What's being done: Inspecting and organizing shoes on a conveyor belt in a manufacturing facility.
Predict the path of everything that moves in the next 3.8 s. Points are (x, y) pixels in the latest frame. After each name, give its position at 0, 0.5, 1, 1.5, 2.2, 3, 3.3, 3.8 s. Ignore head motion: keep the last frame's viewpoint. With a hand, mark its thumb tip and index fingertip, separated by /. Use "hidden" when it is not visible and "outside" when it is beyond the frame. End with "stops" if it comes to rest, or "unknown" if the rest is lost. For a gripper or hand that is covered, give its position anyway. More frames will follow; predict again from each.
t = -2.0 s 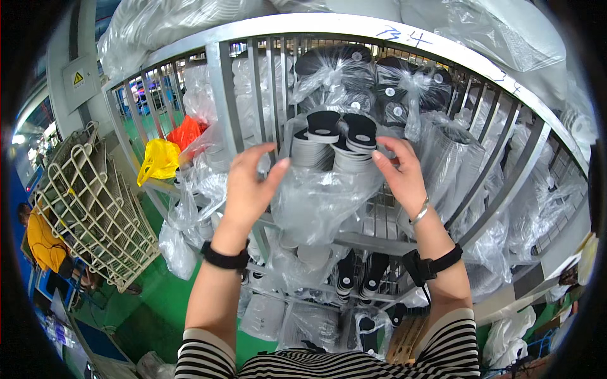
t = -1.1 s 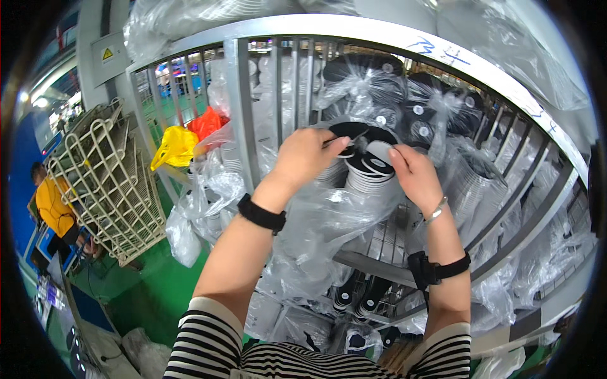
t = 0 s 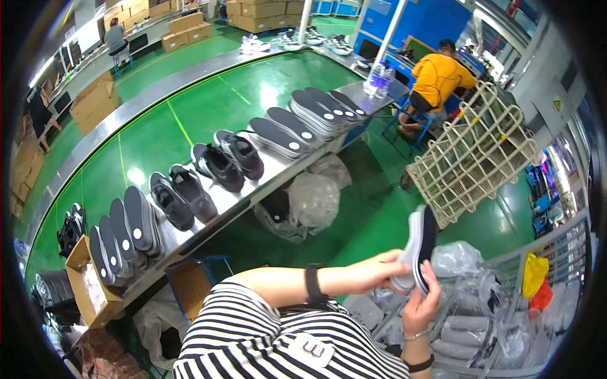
small bunch of black and grey insoles: (418, 248) (234, 160) (255, 114) (273, 131) hidden hidden hidden hidden
black insole with size sticker: hidden hidden hidden hidden (272, 101) (177, 197) hidden hidden
left hand: (409, 264)/(415, 260) (234, 186)/(238, 174) (247, 162)/(248, 140) (153, 196)/(152, 199) (193, 204)/(171, 193) (173, 184)/(173, 190) (169, 193)/(171, 194) (173, 192)/(174, 199)
right hand: (418, 285)/(427, 273) (312, 124)/(313, 117) (282, 137)/(279, 132) (283, 139)/(285, 123) (271, 112)/(278, 105) (195, 207)/(193, 197) (192, 212)/(192, 213) (198, 219)/(199, 221)

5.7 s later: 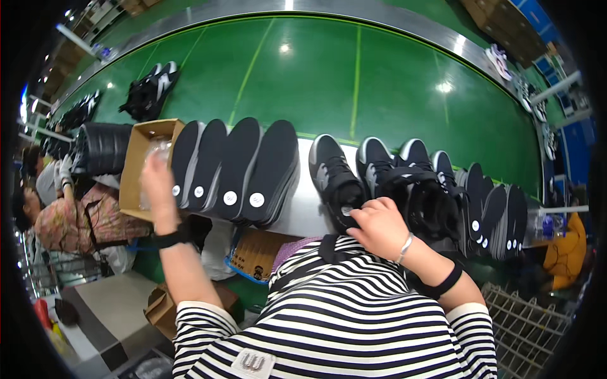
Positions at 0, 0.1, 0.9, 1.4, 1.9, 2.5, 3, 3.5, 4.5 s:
black and grey sneaker: (335, 180) (334, 180) (336, 183) (322, 165) stops
black and grey sneaker: (379, 172) (379, 172) (379, 172) (379, 172) (385, 189) (377, 197) (381, 198) (377, 194) (375, 195)
black insole with size sticker: (343, 201) (344, 201) (339, 202) (326, 193) (311, 184) stops
black insole with size sticker: (493, 212) (493, 212) (493, 212) (493, 212) (495, 209) (402, 233) (396, 215) (393, 216) (387, 217)
left hand: (176, 164)/(170, 160) (136, 160)/(124, 157) (326, 192)/(331, 171) (303, 169)/(312, 154) (393, 204)/(390, 162) (390, 185)/(383, 180) (388, 179)/(382, 177) stops
right hand: (352, 229)/(354, 214) (347, 236)/(350, 221) (487, 195)/(489, 197) (461, 210)/(470, 210) (484, 215)/(496, 220) (394, 222)/(397, 224) (398, 247)/(404, 239) (381, 221)/(384, 220) (388, 245)/(386, 234)

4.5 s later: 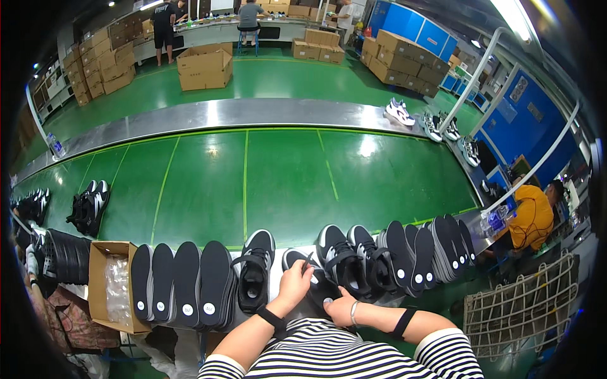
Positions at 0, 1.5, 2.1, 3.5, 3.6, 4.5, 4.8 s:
black and grey sneaker: (254, 270) (236, 194) (239, 206) stops
black and grey sneaker: (313, 280) (261, 211) (250, 208) stops
black insole with size sticker: (398, 253) (396, 246) (411, 243) (357, 282) (347, 281) hidden hidden
left hand: (313, 269)/(308, 267) (234, 205)/(224, 190) (342, 277)/(321, 254) (346, 260)/(342, 256) (342, 259)/(340, 258) (339, 257)/(340, 254) (339, 256)/(337, 252)
right hand: (337, 316)/(332, 308) (396, 254)/(401, 248) (399, 250)/(414, 243) (374, 300)/(373, 298) (360, 293)/(360, 291) (350, 286)/(349, 286) (350, 287)/(348, 285)

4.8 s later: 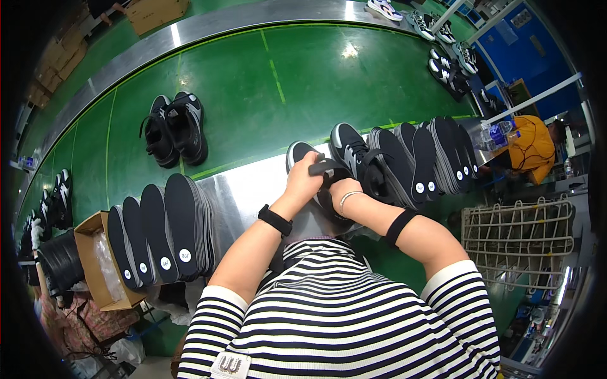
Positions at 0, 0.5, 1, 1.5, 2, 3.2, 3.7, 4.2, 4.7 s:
black and grey sneaker: (322, 182) (327, 188) (328, 186) (302, 189) (291, 193) (241, 176) stops
black and grey sneaker: (359, 161) (359, 161) (359, 161) (359, 161) (359, 161) (331, 176) (312, 190) stops
black insole with size sticker: hidden (338, 199) (338, 201) (303, 205) (295, 210) (240, 196) stops
black insole with size sticker: (424, 160) (424, 160) (424, 160) (424, 160) (424, 160) (424, 160) (424, 154) (406, 176) (333, 233)
left hand: (321, 164)/(319, 159) (325, 165)/(321, 163) (323, 167)/(320, 164) (295, 165)/(295, 155) (250, 212)/(255, 206) (245, 225)/(240, 208) (328, 211)/(306, 164) (310, 180)/(301, 170) (310, 179)/(310, 173)
right hand: (339, 202)/(338, 199) (354, 227)/(351, 214) (335, 192)/(331, 190) (333, 188)/(328, 194) (307, 228)/(305, 215) (351, 217)/(354, 208) (414, 165)/(430, 165) (410, 176)/(407, 181) (335, 231)/(340, 228)

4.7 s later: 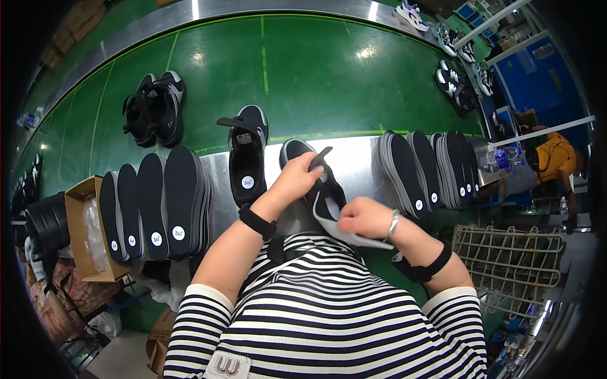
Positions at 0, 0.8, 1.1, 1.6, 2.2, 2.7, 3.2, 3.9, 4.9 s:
black and grey sneaker: (248, 156) (248, 156) (248, 156) (248, 156) (248, 156) (248, 156) (248, 156) (241, 145) (200, 88)
black and grey sneaker: (315, 182) (319, 187) (315, 185) (316, 185) (325, 195) (317, 188) (316, 190) (273, 158) (245, 88)
black insole with size sticker: (340, 226) (336, 202) (337, 203) (337, 206) (338, 209) hidden hidden hidden hidden
left hand: (321, 170)/(321, 164) (325, 171)/(321, 163) (324, 169)/(320, 162) (326, 169)/(321, 163) (332, 178)/(327, 170) (326, 180)/(323, 173) (322, 177)/(320, 172) (277, 186)/(252, 172) (268, 162)/(259, 143)
right hand: (340, 224)/(345, 223) (353, 227)/(358, 220) (333, 208)/(334, 207) (341, 210)/(339, 209) (358, 237)/(348, 217) (342, 236)/(326, 205) (344, 234)/(333, 216) (279, 213)/(280, 210) (406, 211)/(395, 181)

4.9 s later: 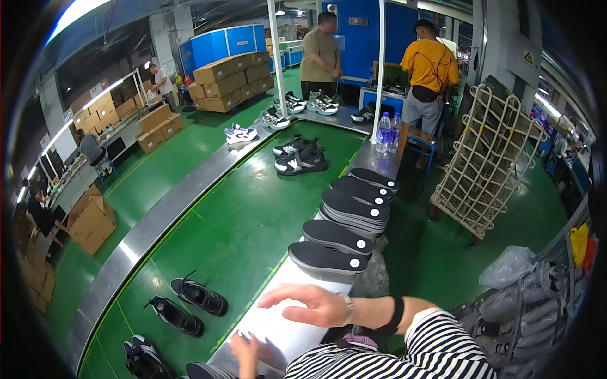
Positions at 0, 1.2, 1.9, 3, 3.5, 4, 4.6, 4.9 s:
black and grey sneaker: (301, 165) (301, 165) (301, 165) (245, 252) (257, 329) (266, 331) stops
black and grey sneaker: (296, 149) (296, 149) (296, 149) (247, 218) (263, 308) (261, 307) (248, 313) (248, 313)
left hand: (249, 335)/(234, 329) (301, 332)/(263, 330) (308, 340)/(268, 338) (279, 295)/(254, 291) (286, 330)/(254, 326) (247, 313)/(256, 321) stops
right hand: (291, 319)/(272, 310) (316, 198)/(313, 187) (317, 165)/(312, 163) (276, 251)/(278, 241) (312, 341)/(307, 330) (315, 342)/(305, 331) (265, 325)/(258, 323) (270, 323)/(263, 322)

